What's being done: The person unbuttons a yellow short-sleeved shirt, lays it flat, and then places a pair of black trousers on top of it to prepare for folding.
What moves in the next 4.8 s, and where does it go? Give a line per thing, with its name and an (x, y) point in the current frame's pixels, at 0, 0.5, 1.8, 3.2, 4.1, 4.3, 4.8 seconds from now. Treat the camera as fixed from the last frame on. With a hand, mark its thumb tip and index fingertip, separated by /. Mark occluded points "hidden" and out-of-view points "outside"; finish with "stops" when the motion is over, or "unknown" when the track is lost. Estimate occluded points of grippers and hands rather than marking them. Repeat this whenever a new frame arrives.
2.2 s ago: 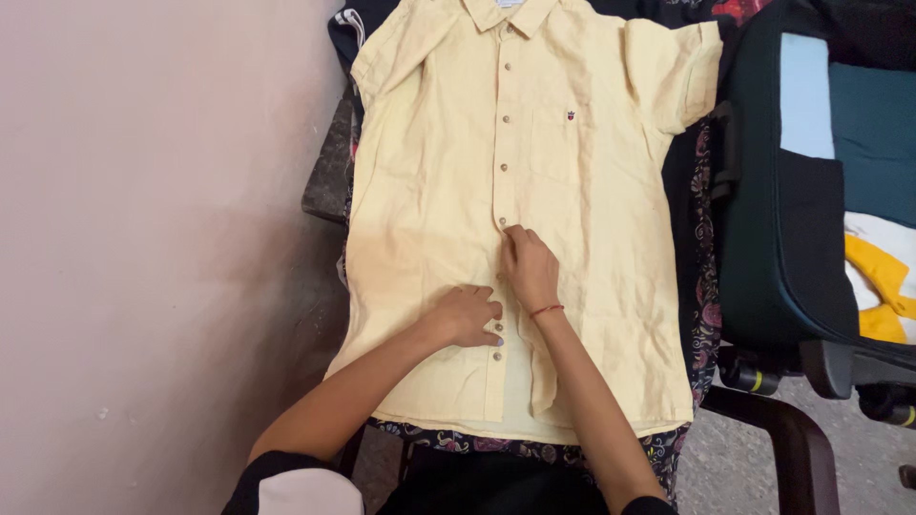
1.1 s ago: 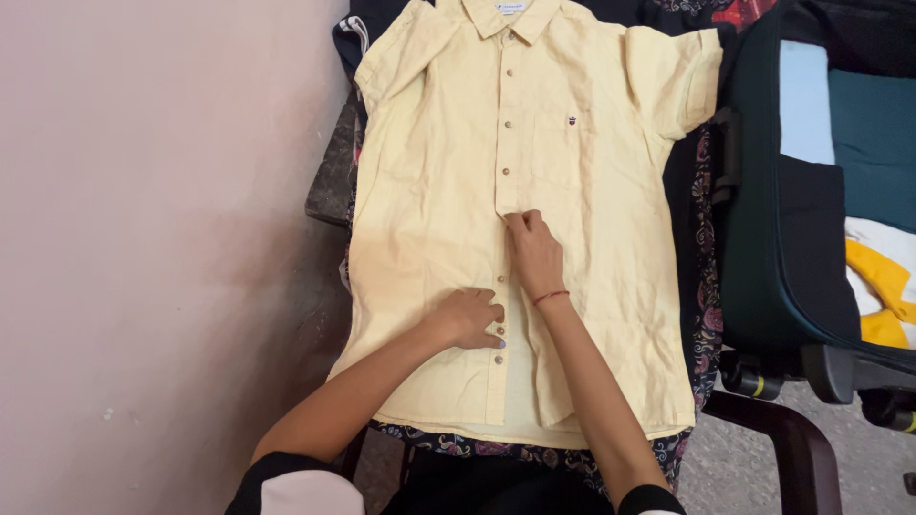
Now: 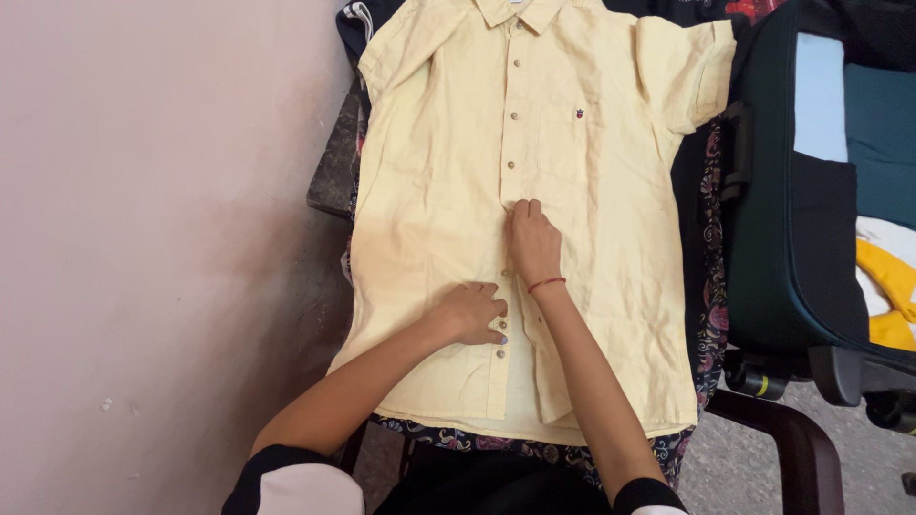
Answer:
left hand: (501, 344)/(500, 315) (501, 342)/(498, 316) (492, 293)/(488, 270) (508, 242)/(510, 167) (516, 225)/(506, 207) (511, 225)/(510, 187) (511, 224)/(507, 196)
right hand: (511, 217)/(519, 216) (508, 215)/(513, 216) (508, 217)/(514, 215) (518, 210)/(521, 209) (501, 164)/(520, 160) (508, 156)/(515, 157) (515, 156)/(522, 157)

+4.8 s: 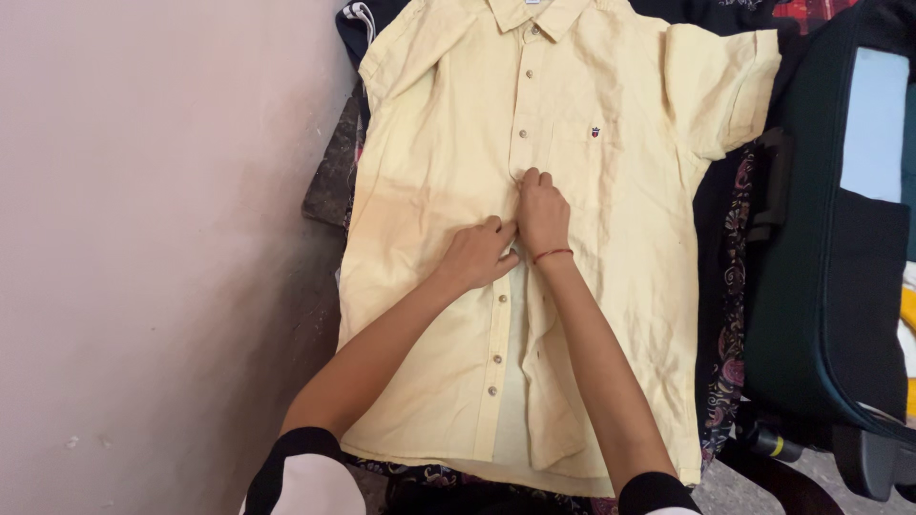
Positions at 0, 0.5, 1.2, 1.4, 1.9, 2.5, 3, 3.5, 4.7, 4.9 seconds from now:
right hand: (522, 184)/(529, 184) (512, 186)/(516, 182) (512, 186)/(520, 186) (511, 186)/(520, 186) (513, 184)/(521, 187) (518, 180)/(523, 186) (512, 182)/(521, 188) (508, 200)/(517, 187) (524, 190)/(523, 183) (527, 188)/(526, 182)

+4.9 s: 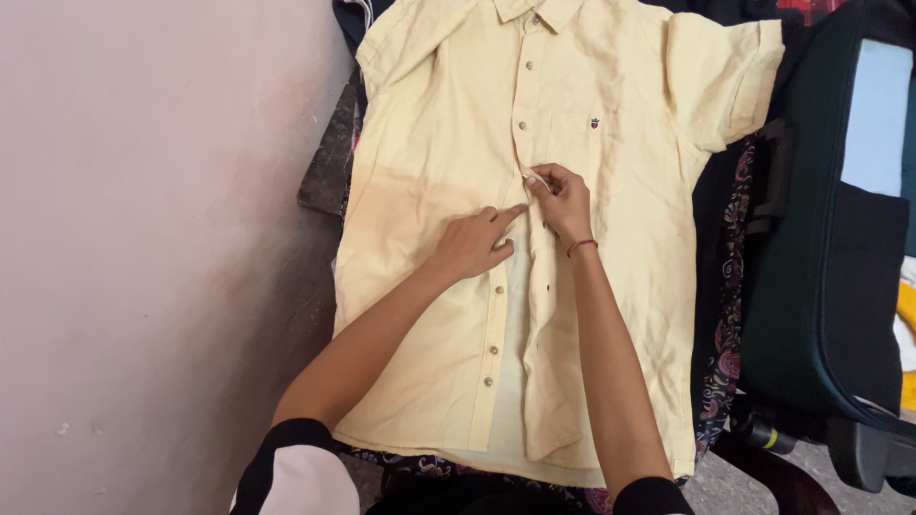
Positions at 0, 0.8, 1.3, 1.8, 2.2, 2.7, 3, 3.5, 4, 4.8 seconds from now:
left hand: (508, 246)/(522, 205) (508, 247)/(513, 211) (508, 246)/(508, 221) (507, 246)/(513, 211) (508, 245)/(511, 212) (507, 244)/(521, 204) (521, 227)/(525, 199) (524, 288)/(522, 200) stops
right hand: (530, 179)/(530, 173) (516, 188)/(520, 177) (522, 185)/(518, 178) (521, 182)/(523, 177) (522, 178)/(524, 176) (546, 171)/(555, 160) (561, 171)/(568, 151) (564, 155)/(573, 153) (533, 116)/(553, 112) (546, 118)/(552, 113)

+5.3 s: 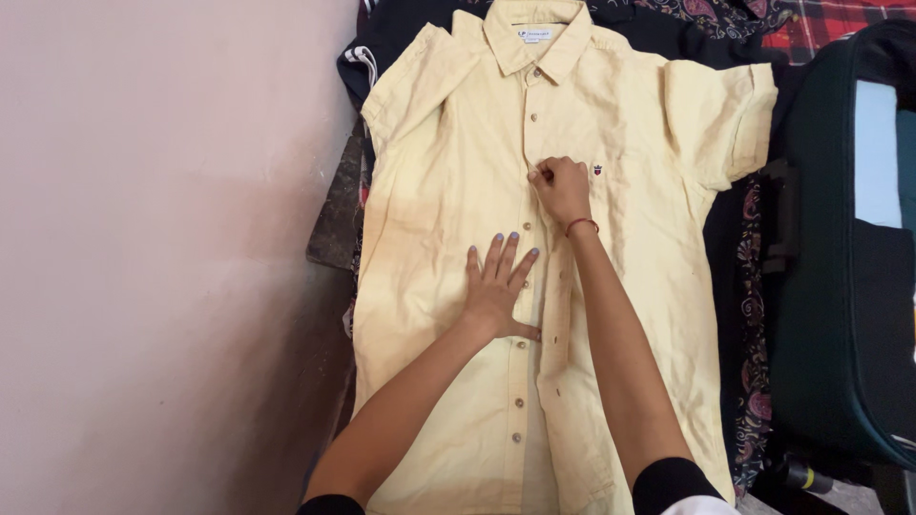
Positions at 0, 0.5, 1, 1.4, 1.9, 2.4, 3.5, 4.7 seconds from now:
right hand: (529, 174)/(537, 177) (524, 189)/(538, 177) (529, 184)/(537, 175) (529, 180)/(537, 175) (534, 182)/(537, 180) (586, 155)/(591, 142) (537, 116)/(544, 117) (526, 127)/(532, 119)

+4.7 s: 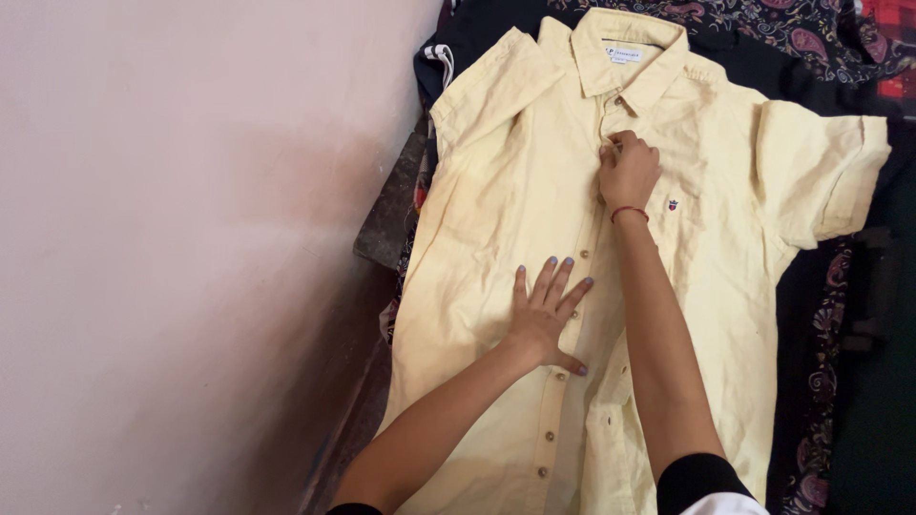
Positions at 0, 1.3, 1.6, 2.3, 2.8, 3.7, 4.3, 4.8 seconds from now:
right hand: (604, 150)/(611, 142) (637, 139)/(639, 138) (644, 135)/(649, 121) (606, 106)/(606, 92) (625, 108)/(633, 122) (625, 118)/(626, 125) (631, 118)/(640, 121) (636, 119)/(644, 123)

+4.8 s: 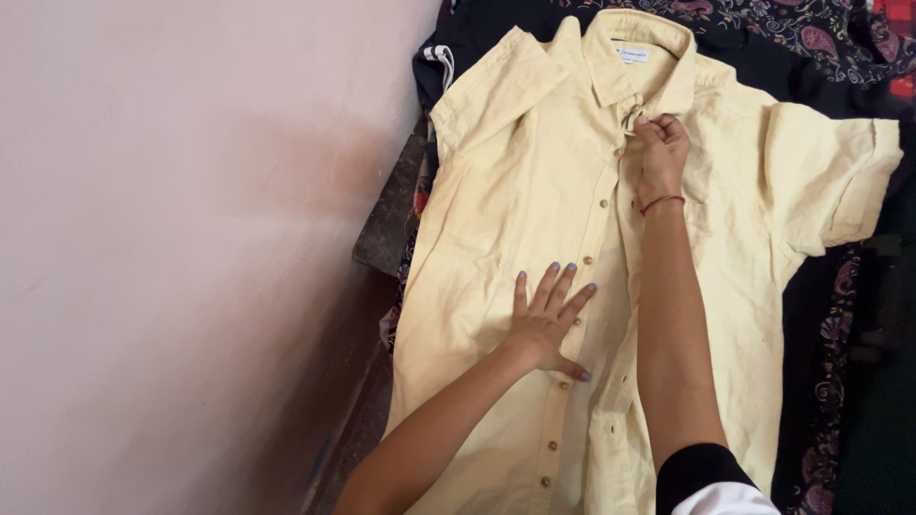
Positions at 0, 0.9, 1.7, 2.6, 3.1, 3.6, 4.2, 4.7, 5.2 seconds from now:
yellow short-sleeved button-up shirt: (598, 320) (600, 321) (607, 328) (603, 329) (604, 332) (610, 339) (610, 344) (597, 350) (603, 355)
left hand: (584, 385)/(588, 285) (586, 381)/(595, 281) (603, 373)/(604, 290) (684, 161)/(669, 127) (705, 204)/(688, 180) (618, 367)/(615, 338) (610, 389)/(619, 362) (602, 394)/(610, 372) (600, 392)/(613, 366)
right hand: (642, 119)/(649, 123) (652, 288)/(668, 258) (691, 288)/(682, 288) (687, 295)/(683, 290) (684, 296)/(681, 291) (728, 303)/(721, 293) (645, 313)/(661, 301) (669, 431)/(663, 426) (661, 437)/(675, 446)

